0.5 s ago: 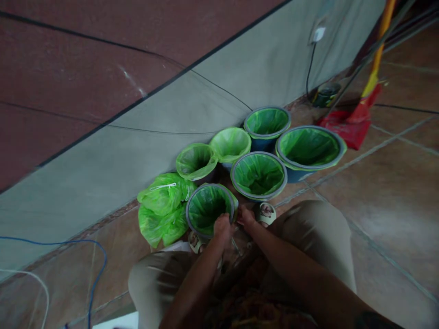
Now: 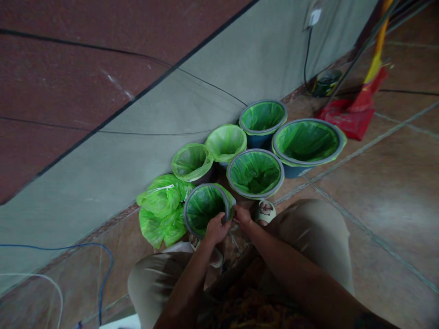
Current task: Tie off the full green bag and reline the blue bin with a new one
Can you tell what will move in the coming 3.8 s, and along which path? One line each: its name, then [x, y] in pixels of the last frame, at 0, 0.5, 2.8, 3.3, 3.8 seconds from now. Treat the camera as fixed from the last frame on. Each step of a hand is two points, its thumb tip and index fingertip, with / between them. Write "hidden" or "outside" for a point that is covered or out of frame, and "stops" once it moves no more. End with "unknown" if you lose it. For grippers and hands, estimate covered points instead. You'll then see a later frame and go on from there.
left hand: [229, 221]/[229, 218] [227, 219]/[230, 218] [186, 220]/[177, 216] [191, 221]/[190, 220] [182, 222]/[179, 222]

